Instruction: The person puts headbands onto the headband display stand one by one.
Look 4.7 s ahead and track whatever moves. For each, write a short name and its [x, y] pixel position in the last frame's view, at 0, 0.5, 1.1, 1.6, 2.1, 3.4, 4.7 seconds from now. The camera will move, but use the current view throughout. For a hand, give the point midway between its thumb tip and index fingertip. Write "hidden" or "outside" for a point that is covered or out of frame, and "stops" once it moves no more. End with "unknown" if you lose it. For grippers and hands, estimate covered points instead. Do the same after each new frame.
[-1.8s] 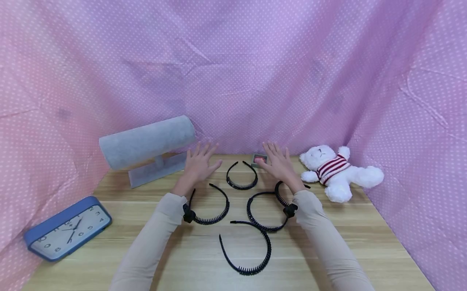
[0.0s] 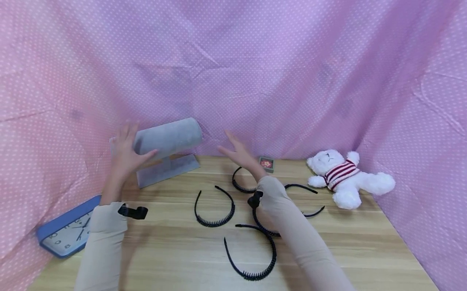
grey velvet headband display stand: [161, 145] [161, 145] [159, 145] [160, 146] [175, 147] [200, 147] [201, 147]
left hand: [143, 136] [120, 145] [116, 147] [118, 147] [134, 145] [163, 144] [163, 145]
right hand: [219, 137] [206, 138] [196, 135] [197, 139] [214, 142] [239, 150] [251, 177]

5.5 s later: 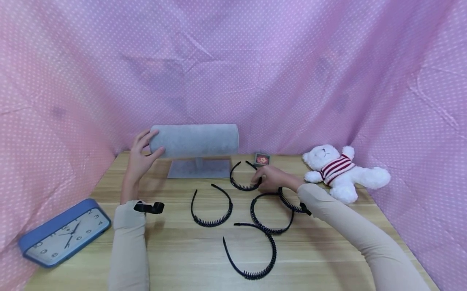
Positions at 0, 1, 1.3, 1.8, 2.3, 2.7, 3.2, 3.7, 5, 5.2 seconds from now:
black toothed headband: [246, 188] [248, 188] [250, 182] [254, 165] [258, 150] [262, 139] [261, 134] [255, 131] [240, 134] [240, 134]
right hand: [255, 186] [256, 187] [257, 183] [263, 171] [266, 158] [270, 148] [265, 143] [256, 137] [237, 135] [237, 135]

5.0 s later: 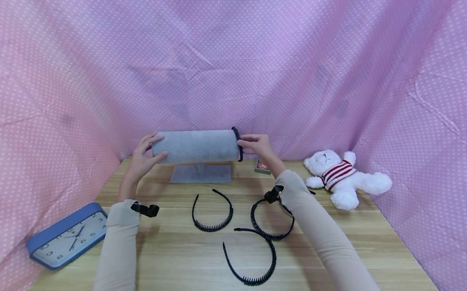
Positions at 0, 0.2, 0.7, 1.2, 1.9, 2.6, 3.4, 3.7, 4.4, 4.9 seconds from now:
black toothed headband: [239, 139] [239, 139] [238, 139] [237, 139] [236, 140] [235, 140] [226, 140] [222, 141] [217, 142] [210, 142]
right hand: [237, 140] [237, 140] [236, 140] [236, 136] [232, 135] [230, 136] [222, 137] [217, 138] [212, 141] [206, 143]

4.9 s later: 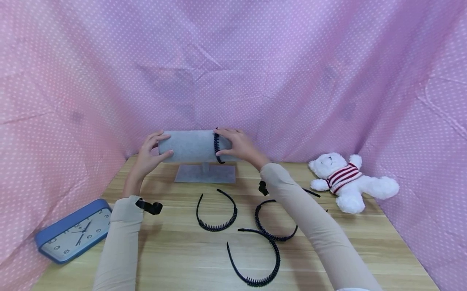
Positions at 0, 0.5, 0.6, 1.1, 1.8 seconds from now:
black toothed headband: [217, 142] [206, 143] [204, 143] [197, 143] [192, 144]
right hand: [212, 143] [202, 142] [199, 142] [192, 142] [188, 139]

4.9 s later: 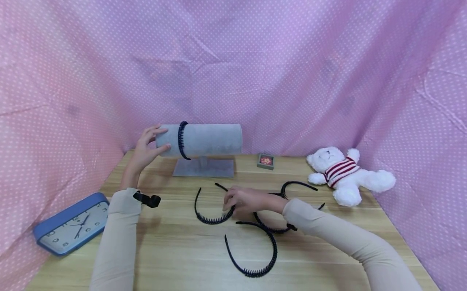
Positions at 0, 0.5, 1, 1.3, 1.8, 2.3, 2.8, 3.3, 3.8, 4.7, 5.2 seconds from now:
black toothed headband: [214, 221] [214, 221] [214, 221] [213, 220] [215, 204] [224, 179] [240, 162] [255, 156] [259, 149] [253, 135] [248, 133]
right hand: [226, 215] [225, 218] [224, 217] [224, 216] [225, 204] [234, 185] [249, 169] [264, 163] [267, 157] [254, 145] [247, 139]

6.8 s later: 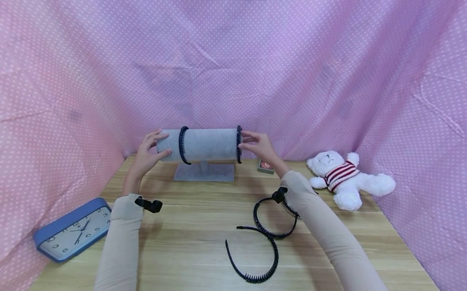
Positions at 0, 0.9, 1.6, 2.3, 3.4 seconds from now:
black toothed headband: [239, 140] [238, 140] [228, 140] [216, 140] [203, 141]
right hand: [238, 138] [233, 137] [222, 139] [211, 140] [198, 138]

